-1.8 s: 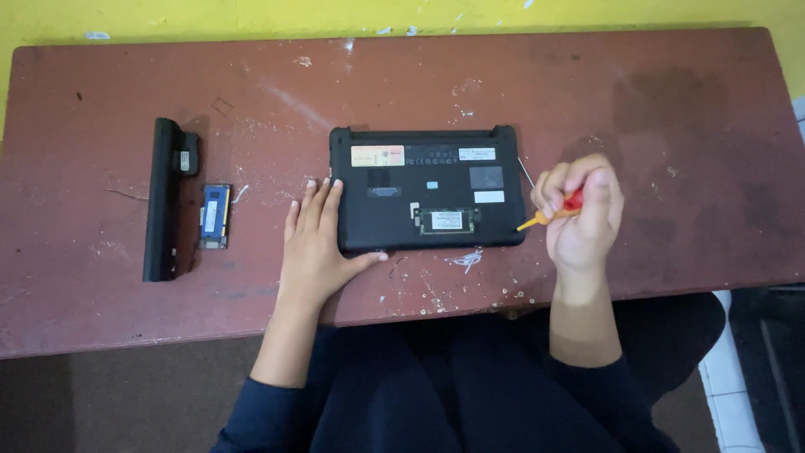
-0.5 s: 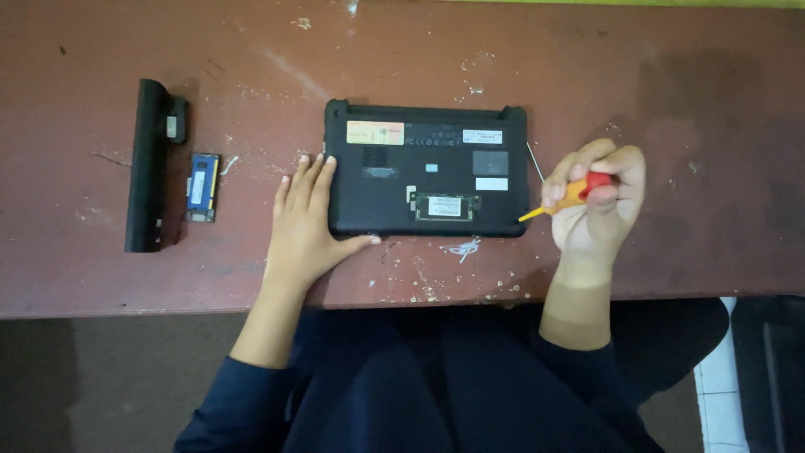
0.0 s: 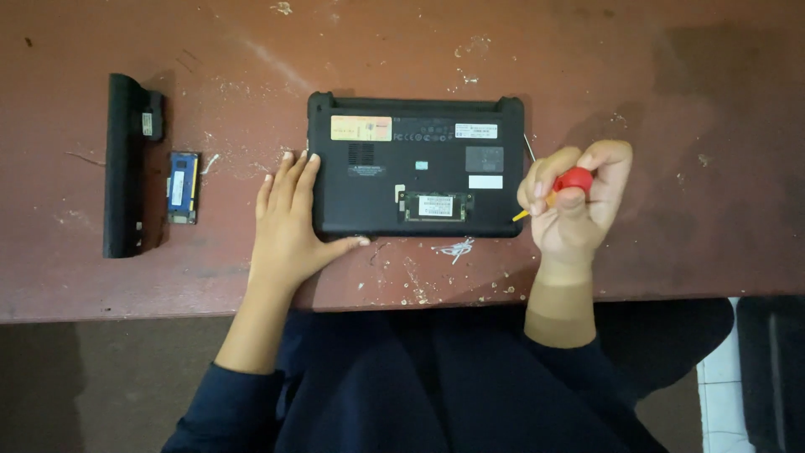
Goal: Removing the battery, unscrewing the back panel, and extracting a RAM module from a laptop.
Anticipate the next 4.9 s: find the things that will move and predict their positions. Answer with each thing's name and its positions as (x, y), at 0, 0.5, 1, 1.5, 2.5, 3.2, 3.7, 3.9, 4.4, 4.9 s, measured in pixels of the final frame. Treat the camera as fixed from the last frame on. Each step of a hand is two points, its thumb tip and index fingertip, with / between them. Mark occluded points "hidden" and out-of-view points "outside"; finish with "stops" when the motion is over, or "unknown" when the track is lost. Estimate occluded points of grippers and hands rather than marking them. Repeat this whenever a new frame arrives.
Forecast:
orange screwdriver with red cap: (553, 195) (565, 207) (554, 205) (560, 199) (563, 206) (549, 205) (551, 204) (554, 207) stops
right hand: (575, 190)/(590, 165) (600, 220)/(599, 174) (602, 193)/(558, 167) (613, 188)/(557, 187) (597, 217)/(585, 182) (579, 217)/(551, 191) (558, 212)/(573, 181) (568, 221)/(557, 194) (553, 217)/(580, 223) (557, 215)/(579, 210)

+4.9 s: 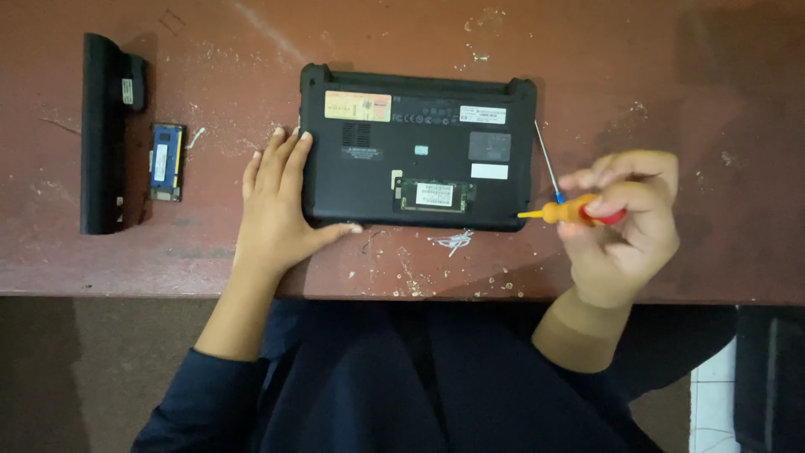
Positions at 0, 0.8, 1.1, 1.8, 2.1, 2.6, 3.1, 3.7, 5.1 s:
orange screwdriver with red cap: (569, 213) (575, 201) (567, 206) (566, 207) (557, 197) (553, 188) (576, 214) (569, 215) (516, 219)
left hand: (361, 231)/(306, 137) (362, 232)/(307, 137) (360, 233)/(307, 137) (362, 233)/(311, 134) (364, 233)/(314, 134) (364, 232)/(310, 137) (365, 234)/(310, 139) (365, 234)/(310, 139) (386, 236)/(334, 134)
right hand: (567, 216)/(592, 212) (611, 202)/(604, 185) (577, 205)/(589, 188) (553, 198)/(586, 185) (563, 194)/(566, 156) (562, 176)/(577, 140) (583, 212)/(590, 188) (590, 221)/(587, 198) (485, 230)/(514, 165)

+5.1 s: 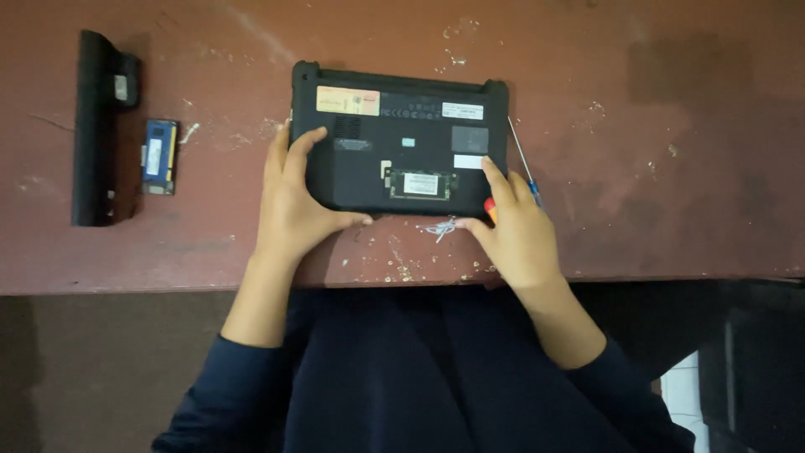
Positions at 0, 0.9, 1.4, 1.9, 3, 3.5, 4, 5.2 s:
orange screwdriver with red cap: (491, 209) (633, 223) (551, 210) (537, 210) (560, 204) (550, 204) (539, 210) (536, 206)
black laptop: (400, 142) (389, 146) (391, 152) stops
left hand: (371, 227)/(322, 131) (332, 226)/(285, 142) (331, 229)/(285, 160) (332, 227)/(283, 156) (330, 226)/(291, 159) (330, 224)/(292, 157) (332, 225)/(291, 158) (335, 231)/(292, 156)
right hand: (463, 221)/(487, 160) (638, 205)/(678, 186) (561, 197)/(595, 196) (543, 198)/(574, 195) (553, 192)/(601, 177) (543, 195)/(585, 181) (524, 204)/(568, 191) (566, 202)/(567, 194)

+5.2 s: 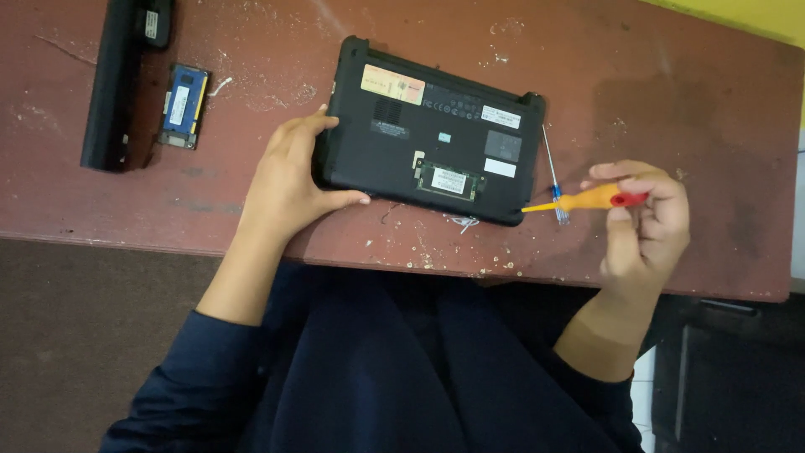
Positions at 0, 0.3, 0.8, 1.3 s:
orange screwdriver with red cap: (587, 200) (580, 201) (636, 229) (630, 246)
left hand: (366, 206)/(333, 123) (366, 207)/(332, 123) (409, 216)/(389, 139) (445, 236)/(427, 233)
right hand: (618, 200)/(622, 192) (584, 196)/(607, 194) (689, 231)/(735, 227) (695, 254)/(735, 245)

